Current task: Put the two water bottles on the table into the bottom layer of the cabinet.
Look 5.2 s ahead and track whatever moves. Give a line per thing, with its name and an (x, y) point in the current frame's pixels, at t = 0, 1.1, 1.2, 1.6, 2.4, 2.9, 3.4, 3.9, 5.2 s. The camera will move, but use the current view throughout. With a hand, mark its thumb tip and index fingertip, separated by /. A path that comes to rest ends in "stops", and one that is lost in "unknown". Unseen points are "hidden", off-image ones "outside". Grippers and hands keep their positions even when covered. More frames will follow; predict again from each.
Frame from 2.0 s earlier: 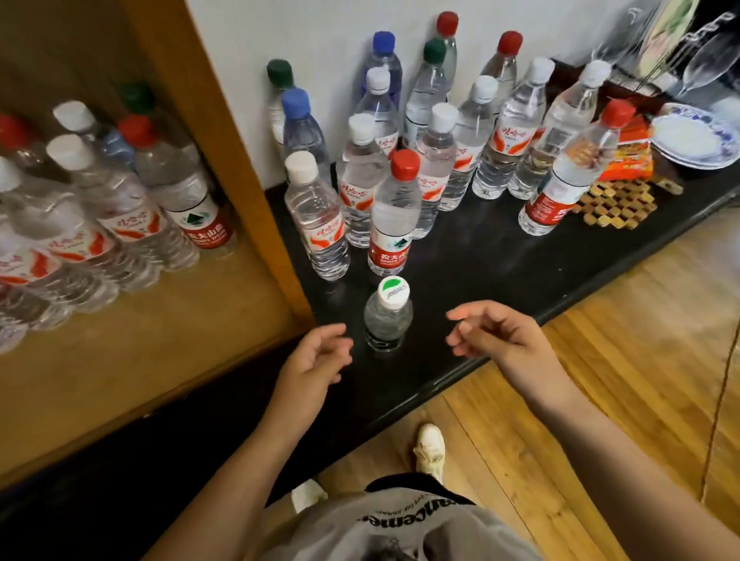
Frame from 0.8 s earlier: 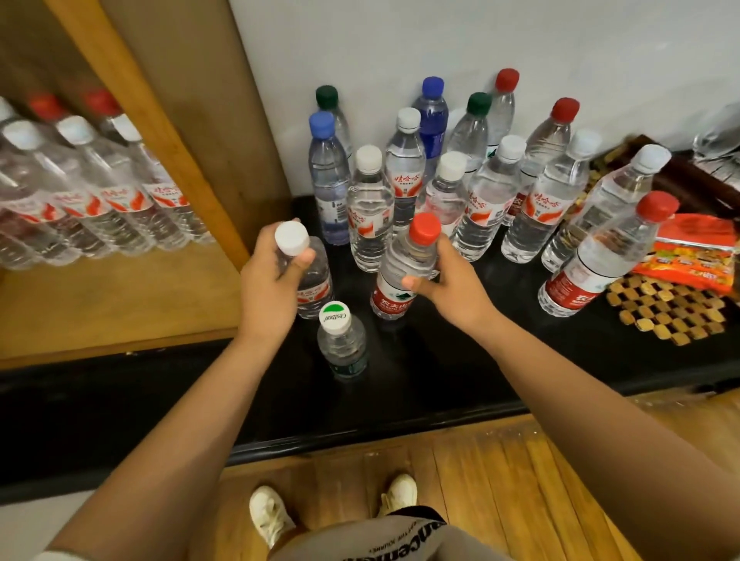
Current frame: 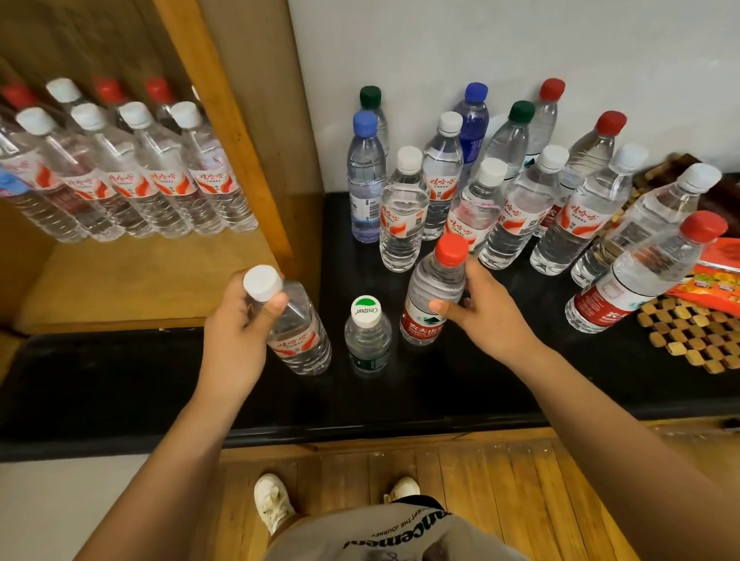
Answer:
white-capped water bottle with red and white label: (290, 327) (268, 331) (245, 331) (107, 297) (42, 226) (24, 212) (14, 204) (6, 209) (4, 208)
red-capped water bottle: (434, 291) (370, 383) (326, 382) (160, 304) (100, 233) (79, 220) (74, 207) (73, 206) (83, 210)
left hand: (285, 292)/(278, 273) (283, 355)/(252, 303) (257, 357)/(228, 304) (115, 318)/(82, 270) (44, 242)/(15, 208) (23, 230)/outside outside/(8, 220) outside/(6, 221) (8, 258)/(4, 222)
right hand: (424, 301)/(438, 251) (349, 425)/(376, 364) (301, 429)/(332, 362) (130, 350)/(163, 277) (65, 267)/(91, 213) (40, 252)/(69, 198) (30, 239)/(65, 185) (40, 241)/(60, 182) (24, 234)/(78, 200)

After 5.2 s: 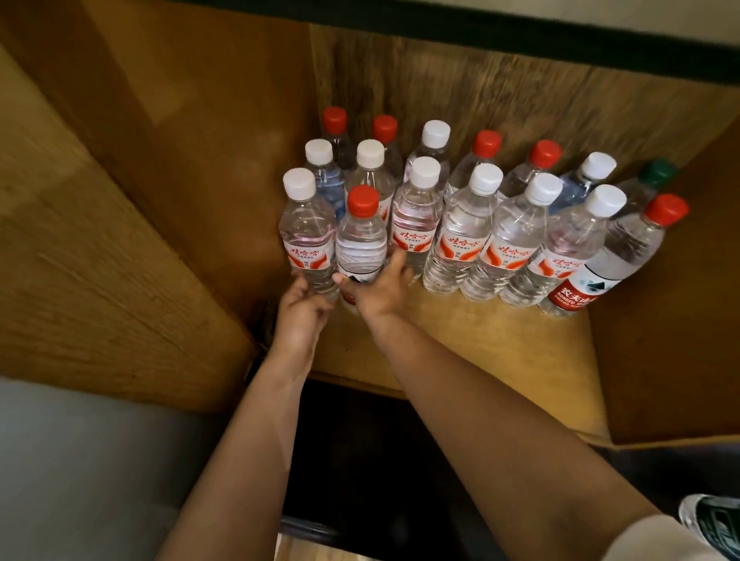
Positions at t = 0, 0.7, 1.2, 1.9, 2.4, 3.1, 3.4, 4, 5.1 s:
small water bottle with green and white cap: (715, 520) (715, 520) (715, 520) (718, 512) (714, 509) (531, 457) (444, 378) (413, 313) (417, 294)
white-capped water bottle with red and white label: outside outside outside outside outside outside (616, 427) (497, 318) (475, 283)
left hand: (330, 306)/(331, 264) (400, 382)/(407, 360) (656, 529)/(667, 502) outside outside (608, 508)/(571, 446) (492, 417)/(460, 356) (435, 340)/(408, 287) (415, 285)/(424, 235)
right hand: (334, 275)/(383, 244) (450, 383)/(451, 367) outside outside outside outside (614, 469)/(620, 399) (478, 353)/(505, 307) (464, 316)/(490, 280)

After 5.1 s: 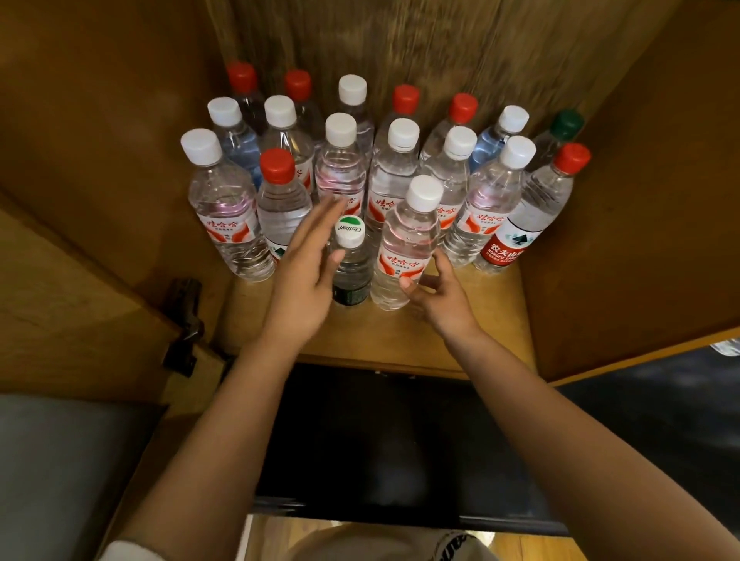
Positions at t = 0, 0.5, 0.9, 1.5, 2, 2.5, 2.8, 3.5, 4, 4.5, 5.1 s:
small water bottle with green and white cap: (350, 261) (342, 250) (339, 248) (349, 253) (333, 250) stops
white-capped water bottle with red and white label: (406, 245) (394, 238) (389, 229) (389, 232) (383, 238) stops
white-capped water bottle with red and white label: (692, 295) (692, 295) (692, 295) (692, 295) (692, 295) (692, 295) (700, 299) (708, 360) (650, 435) (533, 392) (462, 295)
white-capped water bottle with red and white label: outside outside outside outside outside outside outside outside (702, 448) (584, 408) (508, 307)
left hand: (340, 249)/(343, 197) (352, 222)/(355, 181) (339, 221)/(343, 173) (367, 218)/(359, 170) (566, 388)/(578, 385) (732, 306)/(717, 251) outside/(728, 248) outside (691, 446)/(723, 401) (584, 392)/(581, 343) (504, 288)/(489, 236)
right hand: (396, 279)/(420, 241) (387, 271)/(409, 232) (384, 259)/(405, 228) (393, 268)/(420, 237) (597, 395)/(586, 387) outside outside outside outside/(735, 413) (618, 431)/(603, 364) (517, 327)/(521, 256)

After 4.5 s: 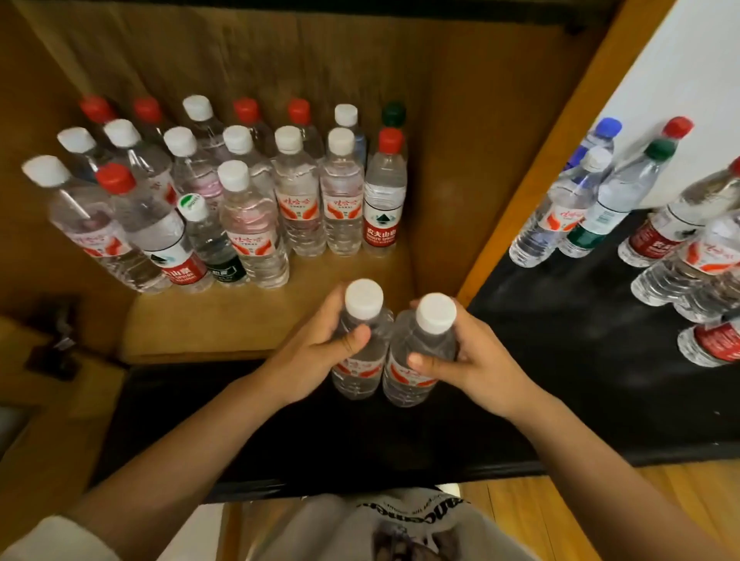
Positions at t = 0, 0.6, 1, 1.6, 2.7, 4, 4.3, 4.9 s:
white-capped water bottle with red and white label: (361, 341) (309, 270) (313, 268) (311, 253) (301, 224) hidden hidden hidden
white-capped water bottle with red and white label: (419, 352) (361, 276) (365, 277) (357, 258) (350, 227) hidden hidden hidden
tinted water bottle with light blue cap: (491, 203) (491, 203) (491, 203) (491, 203) (491, 203) (491, 203) (491, 203) (493, 221)
left hand: (375, 327)/(379, 289) (328, 256)/(320, 215) (299, 294)/(293, 293) (296, 270)/(318, 278) (295, 244)/(310, 254) (536, 325)/(532, 307) (518, 186)/(483, 159) (535, 187)/(500, 173)
right hand: (403, 355)/(405, 305) (345, 288)/(358, 229) (350, 317)/(381, 277) (356, 273)/(366, 259) (352, 238)/(367, 233) (614, 361)/(604, 349) (612, 246)/(613, 231) (580, 183)/(577, 169)

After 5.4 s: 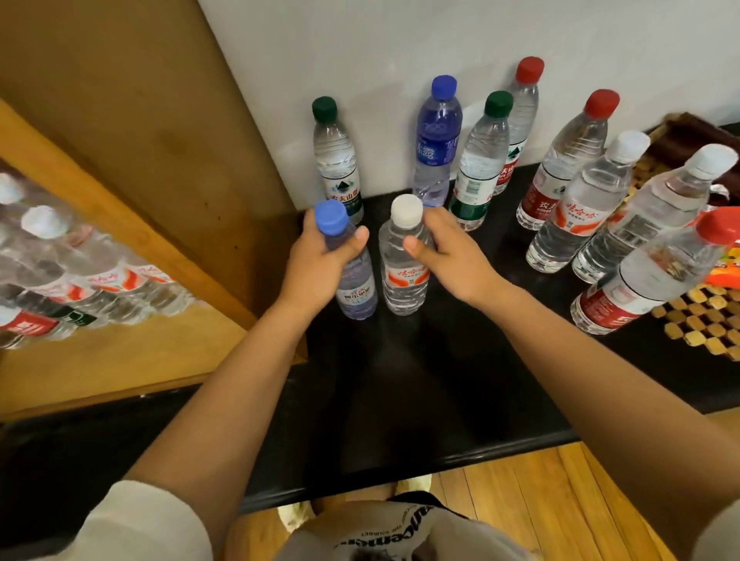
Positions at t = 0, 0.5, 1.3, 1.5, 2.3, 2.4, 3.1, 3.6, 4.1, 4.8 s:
tinted water bottle with light blue cap: (348, 263) (308, 380) (29, 373) outside (56, 334) (68, 331) outside hidden hidden outside
white-capped water bottle with red and white label: (404, 257) (338, 380) (43, 385) (36, 325) (162, 245) (169, 244) (156, 236) stops
left hand: (364, 228)/(343, 210) (327, 377)/(311, 347) (20, 351)/(9, 329) outside (83, 353)/(33, 312) (96, 355)/(55, 321) outside unknown
right hand: (402, 238)/(402, 212) (353, 374)/(351, 327) (116, 347)/(114, 315) (121, 288)/(117, 256) (197, 264)/(230, 229) (199, 268)/(237, 234) outside unknown

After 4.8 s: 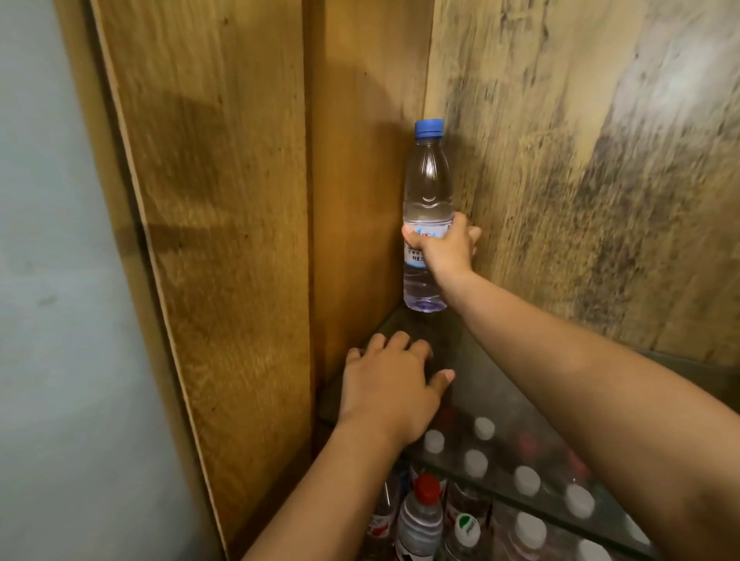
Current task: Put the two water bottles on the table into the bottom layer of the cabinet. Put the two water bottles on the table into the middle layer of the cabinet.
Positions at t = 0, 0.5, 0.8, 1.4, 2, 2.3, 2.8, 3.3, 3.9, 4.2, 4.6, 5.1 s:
tinted water bottle with light blue cap: (427, 217) (428, 228) (428, 228) (428, 243) (428, 243) hidden hidden hidden hidden hidden hidden hidden
left hand: (449, 364)/(429, 348) (442, 352)/(428, 350) (436, 351)/(429, 344) (431, 356)/(425, 350) outside outside outside outside outside outside outside outside
right hand: (404, 226)/(439, 216) (406, 234)/(442, 229) (404, 241)/(453, 217) (438, 292)/(441, 287) outside unknown

